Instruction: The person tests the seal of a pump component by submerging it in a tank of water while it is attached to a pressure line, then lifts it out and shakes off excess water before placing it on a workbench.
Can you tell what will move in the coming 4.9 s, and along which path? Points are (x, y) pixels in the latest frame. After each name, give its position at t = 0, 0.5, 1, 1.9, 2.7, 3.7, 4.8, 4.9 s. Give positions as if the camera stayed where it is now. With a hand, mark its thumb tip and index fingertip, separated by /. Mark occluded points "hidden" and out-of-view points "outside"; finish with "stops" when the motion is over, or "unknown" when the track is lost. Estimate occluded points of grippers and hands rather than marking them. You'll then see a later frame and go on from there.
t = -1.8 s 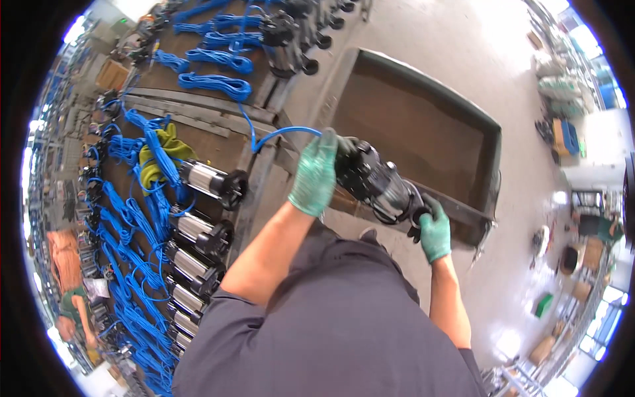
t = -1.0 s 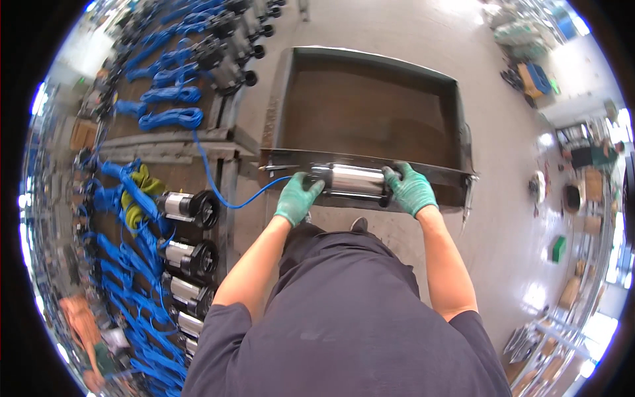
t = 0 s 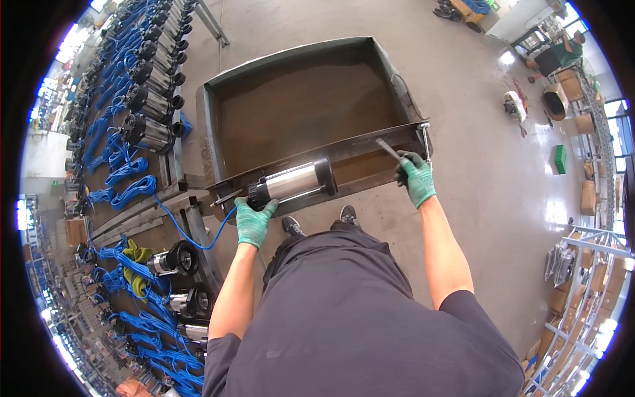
metal test fitting tube with brass tip: (390, 150) (348, 170) stops
right hand: (401, 157)/(398, 153) (355, 167)/(350, 165) (350, 163)/(353, 162) (355, 151)/(346, 163) (351, 160)/(352, 175) (349, 167)/(350, 169) (422, 157)/(435, 153) (420, 158)/(434, 157)

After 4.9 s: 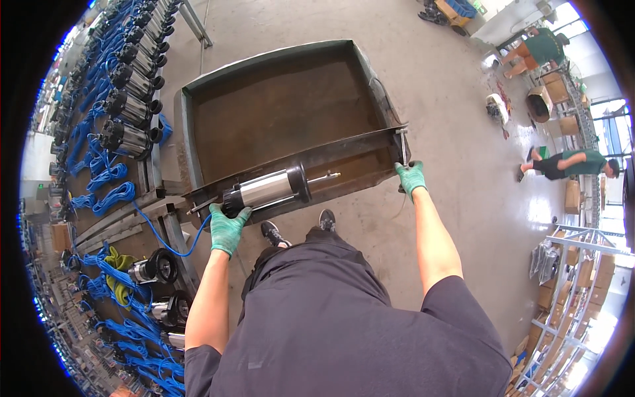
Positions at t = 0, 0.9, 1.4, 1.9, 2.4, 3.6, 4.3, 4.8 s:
metal test fitting tube with T-handle: (202, 204) (202, 204) (202, 204) (202, 204) (202, 204) (209, 203) (218, 209) (215, 208)
metal air chuck with hose: (404, 149) (358, 194) (353, 194) (358, 195) (407, 158) (393, 151) stops
left hand: (251, 207)/(230, 202) (251, 207)/(229, 202) (252, 209)/(228, 202) (251, 210)/(228, 203) (253, 208)/(228, 202) (201, 198)/(202, 200) (213, 205)/(217, 213) (220, 211)/(219, 201)
right hand: (401, 164)/(415, 162) (348, 164)/(343, 168) (345, 165)/(343, 169) (353, 166)/(347, 164) (406, 135)/(409, 125) (288, 160)/(295, 157) stops

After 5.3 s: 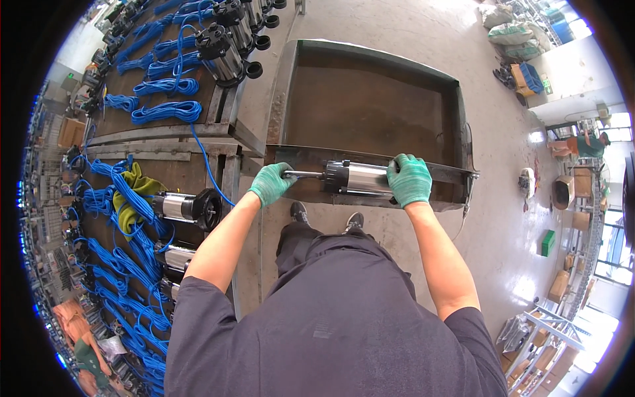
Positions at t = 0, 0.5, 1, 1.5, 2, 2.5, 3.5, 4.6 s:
steel and black pump with blue cable: (364, 178) (365, 178) (366, 179) (367, 180) (366, 180) (364, 179) (367, 178) (390, 182)
metal test fitting tube with brass tip: hidden hidden hidden hidden hidden hidden (427, 194) (410, 189)
metal air chuck with hose: (470, 191) (470, 191) (470, 191) (470, 191) (470, 191) (470, 191) (470, 191) (450, 176)
left hand: (296, 181)/(297, 172) (298, 175)/(299, 165) (296, 180)/(285, 176) (293, 173)/(288, 163) (295, 171)/(295, 173) (293, 187)/(289, 181) (293, 179)/(285, 177) (324, 183)/(319, 164)

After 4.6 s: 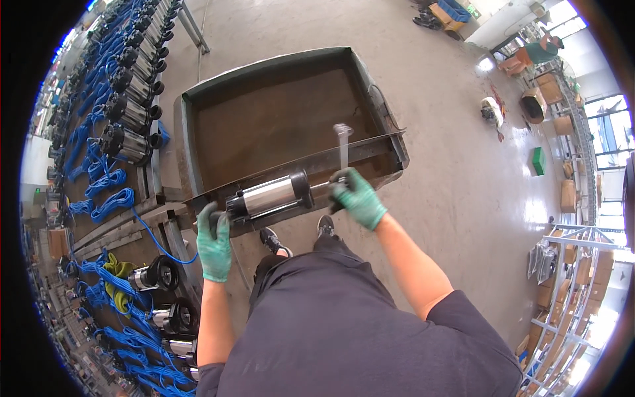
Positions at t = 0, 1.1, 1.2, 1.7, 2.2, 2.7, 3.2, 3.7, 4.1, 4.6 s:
steel and black pump with blue cable: (270, 197) (255, 199) (254, 199) (251, 198) (252, 198) (269, 191) (269, 191) (256, 197) (253, 196) (287, 129)
metal test fitting tube with brass tip: (321, 186) hidden hidden hidden hidden (309, 130) stops
metal test fitting tube with T-handle: hidden (209, 216) (209, 216) (209, 216) (209, 216) (209, 216) (209, 216) (209, 216) (208, 215) (225, 137)
metal air chuck with hose: (343, 157) (203, 243) (203, 243) (203, 243) (206, 243) (263, 202) (405, 157) (410, 151) stops
left hand: (224, 220)/(214, 205) (194, 210)/(202, 218) (194, 210)/(202, 218) (198, 209)/(204, 218) (196, 210)/(203, 218) (218, 162)/(239, 162) (197, 239)/(192, 235) (205, 243)/(201, 242) (171, 234)/(170, 231) (212, 181)/(208, 186)
right hand: (331, 187)/(332, 182) (285, 172)/(288, 170) (285, 172)/(288, 170) (285, 173)/(286, 171) (283, 174)/(284, 171) (277, 230)/(275, 204) (409, 179)/(414, 172) (346, 171)/(351, 154) (306, 172)/(304, 169) (312, 111)/(314, 104)

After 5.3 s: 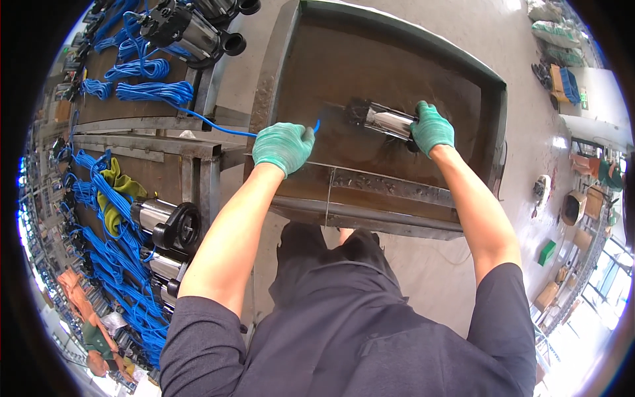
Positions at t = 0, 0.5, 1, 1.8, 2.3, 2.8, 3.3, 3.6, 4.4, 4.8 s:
steel and black pump with blue cable: (387, 121) (388, 122) (412, 126) (419, 126) (423, 126) (426, 128) (430, 129) stops
left hand: (310, 129)/(299, 142) (305, 131)/(295, 142) (298, 126)/(287, 136) (296, 127)/(284, 138) stops
right hand: (415, 123)/(419, 111) (445, 153)/(447, 141) (478, 160)/(477, 165) stops

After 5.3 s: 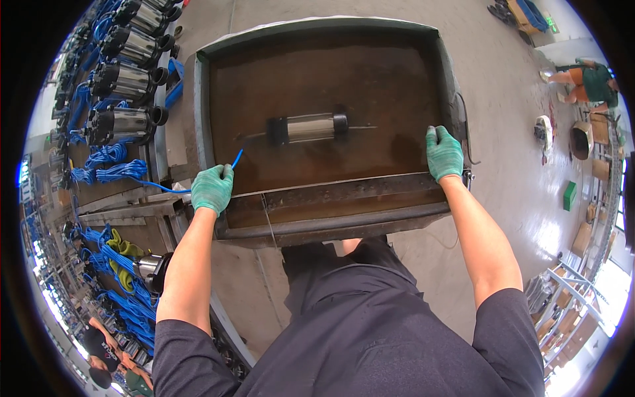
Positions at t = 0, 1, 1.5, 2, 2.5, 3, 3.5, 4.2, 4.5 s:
steel and black pump with blue cable: (309, 128) (303, 129) (304, 128) (287, 181) (294, 231) (304, 218) stops
metal test fitting tube with T-handle: (254, 135) (250, 136) (232, 154) (206, 183) (223, 232) (245, 211) (243, 217) (241, 222) (247, 217)
left hand: (228, 165)/(225, 175) (239, 162)/(237, 172) (238, 159)/(235, 166) (153, 215)/(161, 220) (178, 267)/(178, 266) (228, 213)/(229, 206) (232, 222)/(229, 213) (224, 225)/(226, 216) (230, 210)/(236, 214)
right hand: (430, 128)/(433, 136) (344, 120)/(359, 101) (349, 115)/(359, 92) (370, 146)/(370, 138) (346, 210)/(347, 199) (343, 212)/(345, 201) stops

